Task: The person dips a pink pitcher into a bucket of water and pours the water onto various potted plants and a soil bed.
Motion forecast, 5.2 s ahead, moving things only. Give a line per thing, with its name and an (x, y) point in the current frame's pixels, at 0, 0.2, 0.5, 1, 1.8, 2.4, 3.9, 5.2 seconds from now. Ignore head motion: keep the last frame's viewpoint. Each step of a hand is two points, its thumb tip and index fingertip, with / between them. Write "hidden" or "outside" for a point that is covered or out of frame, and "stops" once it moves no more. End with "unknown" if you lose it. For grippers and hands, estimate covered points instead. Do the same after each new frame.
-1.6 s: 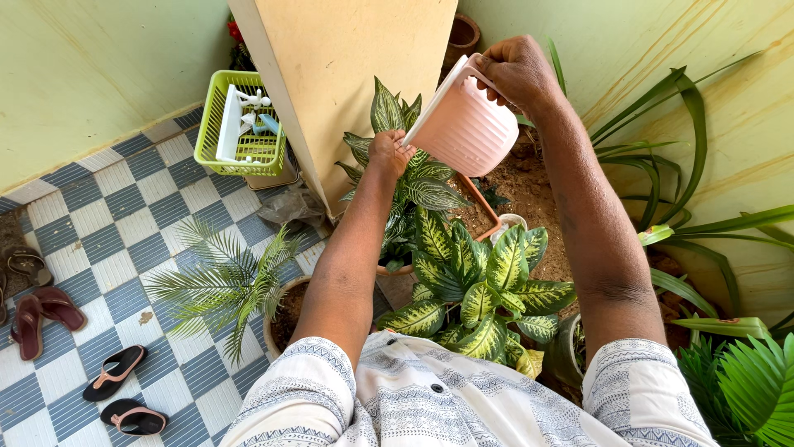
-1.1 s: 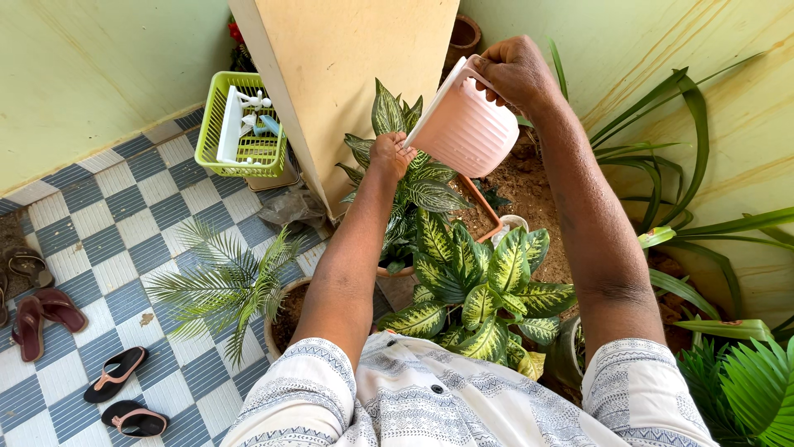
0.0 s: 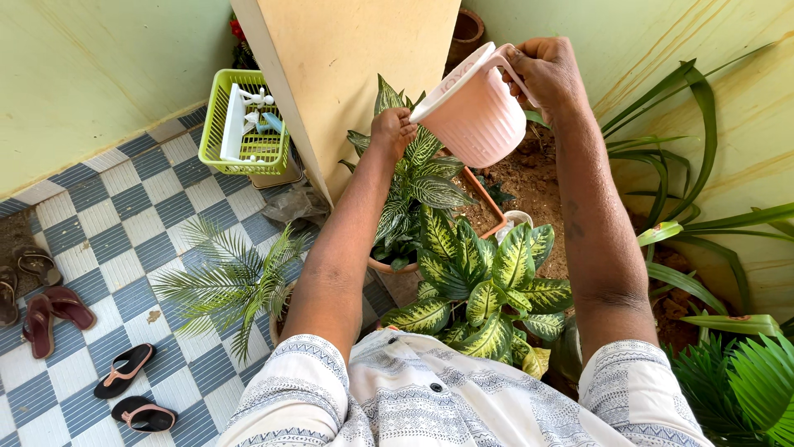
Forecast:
pink plastic pitcher: (474, 114) (476, 115) (468, 119) (437, 130) (415, 137) (414, 142) (399, 134) (407, 120)
left hand: (403, 109)/(410, 112) (409, 105)/(416, 107) (415, 95)/(422, 99) (414, 98)/(405, 109) (430, 129)/(424, 131) (408, 134)/(406, 133) (382, 84)/(382, 90) (398, 57)/(397, 67)
right hand: (507, 46)/(502, 61) (521, 57)/(514, 68) (515, 73)/(505, 84) (481, 97)/(471, 106) (437, 125)/(430, 127) (414, 140)/(413, 131) (437, 119)/(430, 121) (448, 117)/(435, 115)

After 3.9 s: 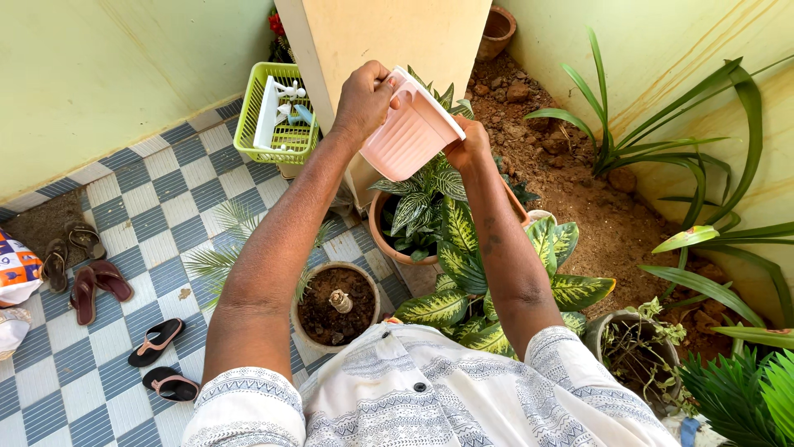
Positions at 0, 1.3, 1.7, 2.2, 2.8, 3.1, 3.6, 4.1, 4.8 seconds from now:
pink plastic pitcher: (408, 130) (416, 116) (420, 117) (424, 118) (429, 119) stops
left hand: (392, 80)/(392, 87) (407, 53)/(406, 62) (408, 54)/(408, 63) (413, 54)/(411, 64) (419, 55)/(418, 65) stops

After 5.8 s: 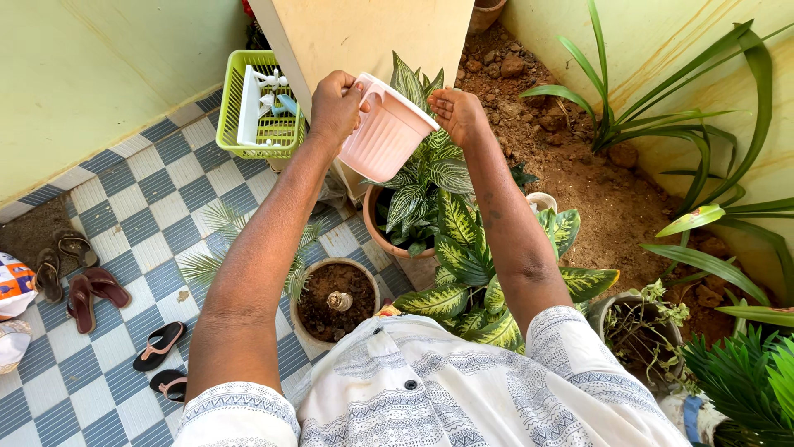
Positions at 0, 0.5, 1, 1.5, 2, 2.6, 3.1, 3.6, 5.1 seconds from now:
pink plastic pitcher: (386, 132) (392, 145) (399, 150) (402, 153) (415, 151) (468, 138) (473, 118) (449, 109) (430, 109)
left hand: (360, 86)/(363, 91) (373, 115)/(377, 118) (398, 131)/(397, 130) (398, 134)/(400, 132) (380, 141)/(383, 145) (407, 141)/(412, 139) (425, 108)/(432, 111) (418, 107)/(426, 111) (417, 116)/(421, 117)
right hand: (445, 91)/(435, 93) (449, 89)/(441, 86) (410, 130)/(412, 137) (403, 144)/(406, 145) (437, 136)/(432, 135) (510, 107)/(505, 115) (517, 69)/(511, 84) (483, 55)/(481, 73) (446, 57)/(452, 77)

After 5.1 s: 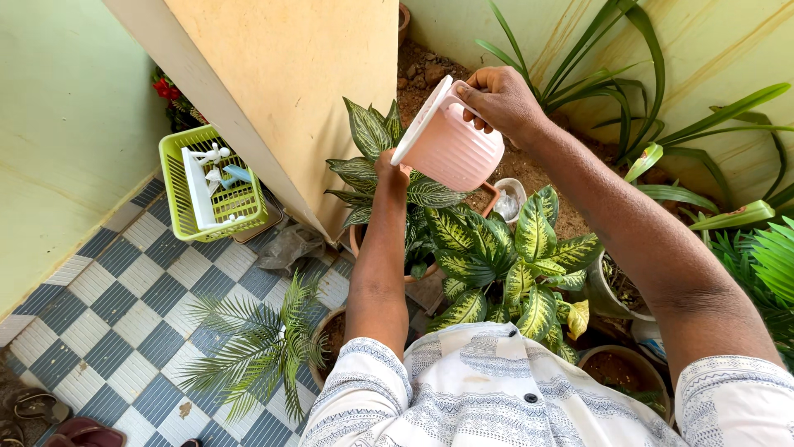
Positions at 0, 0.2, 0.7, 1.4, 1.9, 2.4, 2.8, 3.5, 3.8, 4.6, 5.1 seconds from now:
pink plastic pitcher: (452, 139) (451, 138) (451, 138) (449, 139) (447, 133) (465, 136) (470, 138) (466, 142) stops
right hand: (457, 86)/(464, 103) (454, 86)/(461, 103) (449, 88)/(457, 103) (446, 90)/(455, 102) (456, 79)/(461, 96) (484, 84)/(485, 102) (488, 84)/(490, 102) (467, 89)/(474, 101) (464, 89)/(469, 98) (454, 87)/(462, 97) (478, 90)/(481, 107)

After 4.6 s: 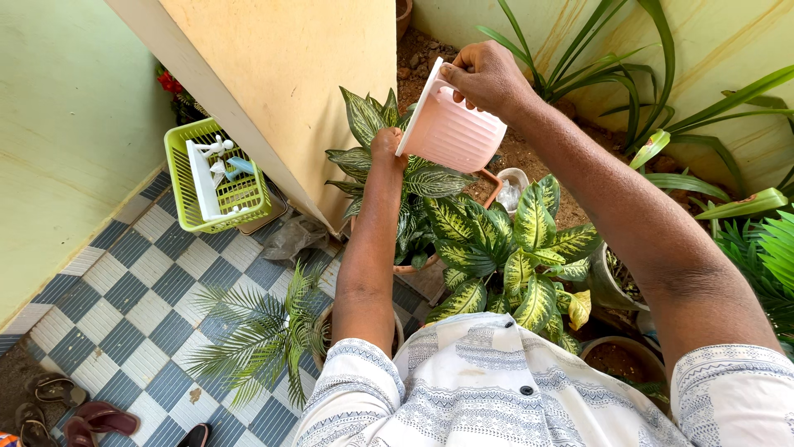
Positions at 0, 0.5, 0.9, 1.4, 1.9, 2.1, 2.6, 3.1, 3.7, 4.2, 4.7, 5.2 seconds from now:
pink plastic pitcher: (452, 122) (452, 127) (460, 120) (443, 136) (426, 132) (424, 135) (413, 159) (393, 174) (380, 170) (377, 154) (374, 149) (374, 147)
left hand: (395, 129)/(397, 130) (395, 123)/(395, 124) (397, 123)/(399, 123) (419, 127)/(412, 123) (431, 132)/(440, 145) (427, 139)/(436, 153) (399, 161)/(407, 169) (365, 158)/(372, 168) (354, 140)/(360, 157) (354, 107)/(357, 130) (353, 98)/(355, 119) (355, 94)/(356, 115)
right hand: (443, 69)/(453, 79) (468, 71)/(473, 88) (496, 71)/(489, 88) (475, 109)/(464, 113) (441, 148)/(442, 139) (431, 162)/(434, 151) (427, 175)/(438, 163) (413, 194)/(443, 148) (376, 213)/(381, 184) (369, 192)/(374, 182) (367, 183)/(366, 177) (363, 180)/(365, 174)

